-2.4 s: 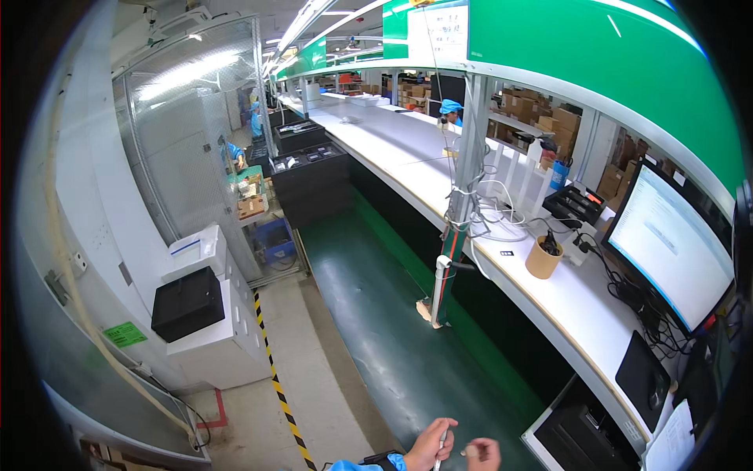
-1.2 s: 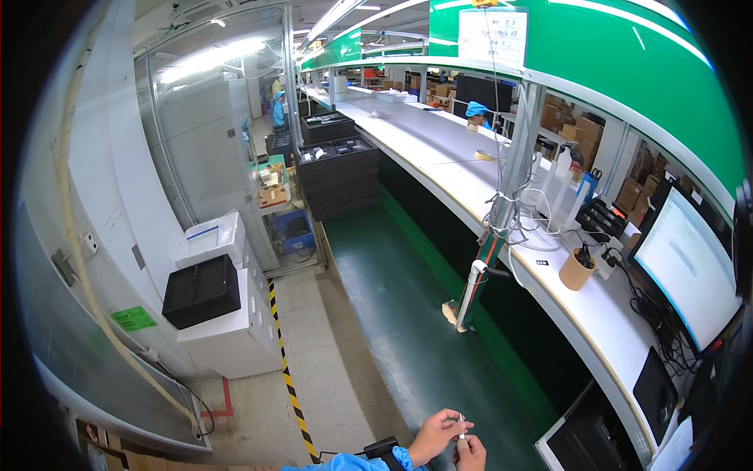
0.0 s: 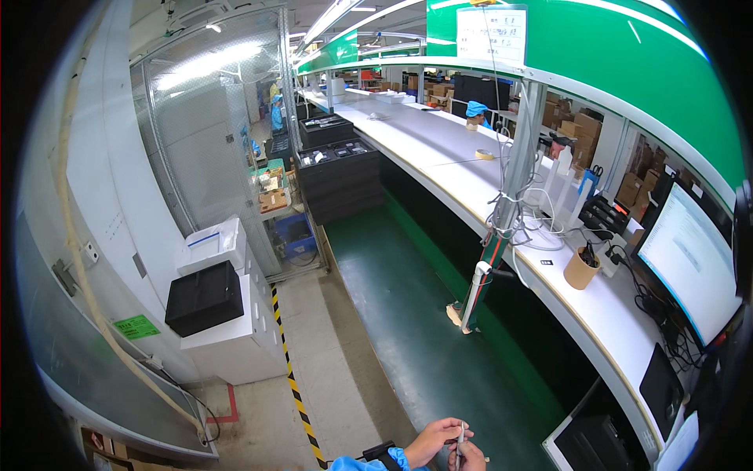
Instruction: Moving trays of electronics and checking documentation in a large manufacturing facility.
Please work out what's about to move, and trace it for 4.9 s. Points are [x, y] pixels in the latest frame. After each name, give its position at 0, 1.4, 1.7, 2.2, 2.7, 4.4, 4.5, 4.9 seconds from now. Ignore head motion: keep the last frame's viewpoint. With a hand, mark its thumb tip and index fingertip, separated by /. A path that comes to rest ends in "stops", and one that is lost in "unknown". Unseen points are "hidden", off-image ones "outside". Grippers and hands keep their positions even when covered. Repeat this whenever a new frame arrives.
white pen: [460, 443] [449, 435] [459, 436] [460, 450] [462, 453] [409, 466] [405, 467] outside
left hand: [462, 428]/[467, 429] [449, 424]/[451, 424] [455, 429]/[457, 429] [445, 447]/[446, 442] [448, 454]/[447, 448] [394, 468]/[393, 466] [390, 470]/[389, 468] outside
right hand: [464, 442]/[455, 452] [459, 449]/[451, 461] [471, 450]/[463, 460] [477, 456]/[474, 459] [485, 456]/[480, 460] [419, 466]/outside [414, 465]/outside outside

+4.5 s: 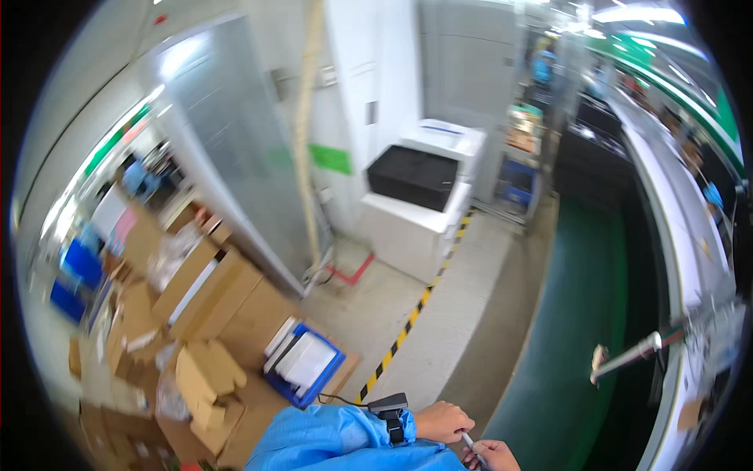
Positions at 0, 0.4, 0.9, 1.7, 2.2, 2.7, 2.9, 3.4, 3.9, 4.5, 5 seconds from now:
white pen: [468, 442] [429, 430] [422, 431] [421, 435] [423, 437] [442, 465] outside outside outside outside outside
left hand: [457, 433]/[457, 432] [412, 427]/[410, 425] [407, 429]/[406, 428] [417, 438]/[414, 431] [419, 440]/[418, 434] [446, 447]/[446, 444] [462, 456]/[461, 453] [484, 460]/[485, 458] outside outside outside
right hand: [476, 447]/[468, 457] [439, 427]/[435, 437] [435, 431]/[433, 437] [432, 437]/[434, 447] [432, 439]/[424, 446] [446, 458]/[440, 460] [456, 465]/[448, 466] outside outside outside outside

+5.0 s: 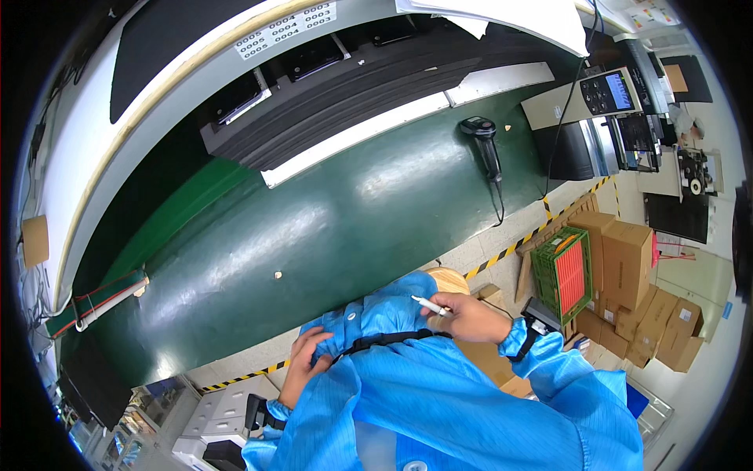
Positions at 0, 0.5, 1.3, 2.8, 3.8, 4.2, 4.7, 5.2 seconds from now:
white pen: [431, 306] [408, 305] [436, 274] hidden hidden hidden hidden hidden
left hand: [328, 353]/[325, 334] [383, 360]/[373, 346] [389, 345]/[373, 342] [327, 387]/[327, 383] [309, 391]/[314, 382] [287, 405]/[294, 395] [280, 405]/[287, 395] [277, 401]/[282, 390]
right hand: [432, 327]/[423, 314] [404, 324]/[418, 320] [430, 288]/[439, 292] [403, 332]/[408, 324] [310, 350]/[310, 345] [301, 356]/[306, 353] [321, 359]/[330, 359] [340, 347]/[350, 353]

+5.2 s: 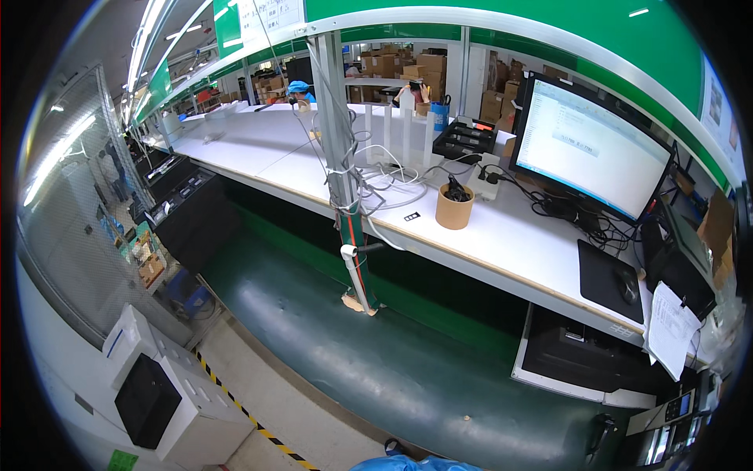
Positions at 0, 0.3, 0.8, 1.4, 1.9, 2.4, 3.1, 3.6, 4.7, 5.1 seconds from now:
left hand: [366, 470]/[364, 469] outside [380, 462]/[375, 468] outside outside outside outside outside outside [455, 470]/outside
right hand: outside [501, 462]/[503, 469] [478, 459]/[482, 462] outside outside outside [533, 427]/[529, 427] [515, 417]/[515, 419] [523, 426]/[520, 424] [526, 415]/[525, 420]

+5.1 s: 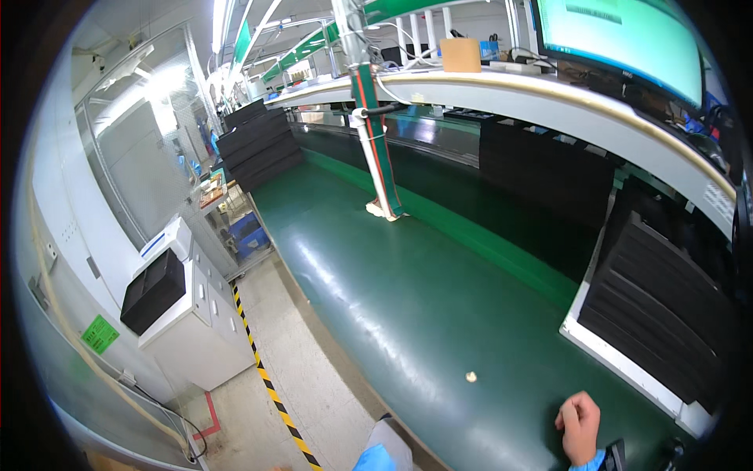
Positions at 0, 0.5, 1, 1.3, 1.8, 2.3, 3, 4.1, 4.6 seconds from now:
black foam tray of electronics: [682, 241] [682, 241] [682, 241] [682, 241] [682, 241] [682, 241] [682, 241] [700, 253] [693, 263]
left hand: outside [449, 466]/[442, 466] outside unknown
right hand: [568, 405]/[566, 414] [564, 410]/[561, 416] [564, 396]/[560, 401] [567, 397]/[564, 402] [567, 399]/[563, 403] [561, 401]/[559, 400] [595, 386]/[593, 381] unknown

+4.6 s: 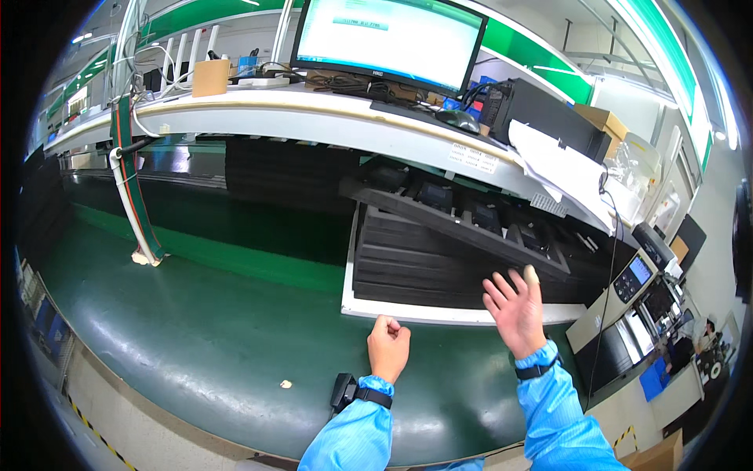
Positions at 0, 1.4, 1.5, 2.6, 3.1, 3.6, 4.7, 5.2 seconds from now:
black foam tray of electronics: [459, 212] [265, 192] [262, 193] [434, 186] [444, 185] [432, 188] [426, 184] [471, 191]
stack of black foam trays: [441, 268] [441, 268] [441, 268] [441, 268] [441, 268] [441, 268] [425, 239] [439, 216]
left hand: [404, 329]/[398, 331] [237, 332]/[232, 332] [237, 333]/[232, 333] [223, 333]/[217, 331] [224, 332]/[217, 332] [341, 284]/[329, 271] [295, 330]/[292, 319] [298, 331]/[290, 315]
right hand: [533, 272]/[511, 271] [268, 198]/[269, 200] [257, 197]/[258, 199] [445, 170]/[446, 166] [464, 173]/[468, 174] [477, 175]/[474, 175] [430, 283]/[450, 275] [407, 237]/[448, 238]

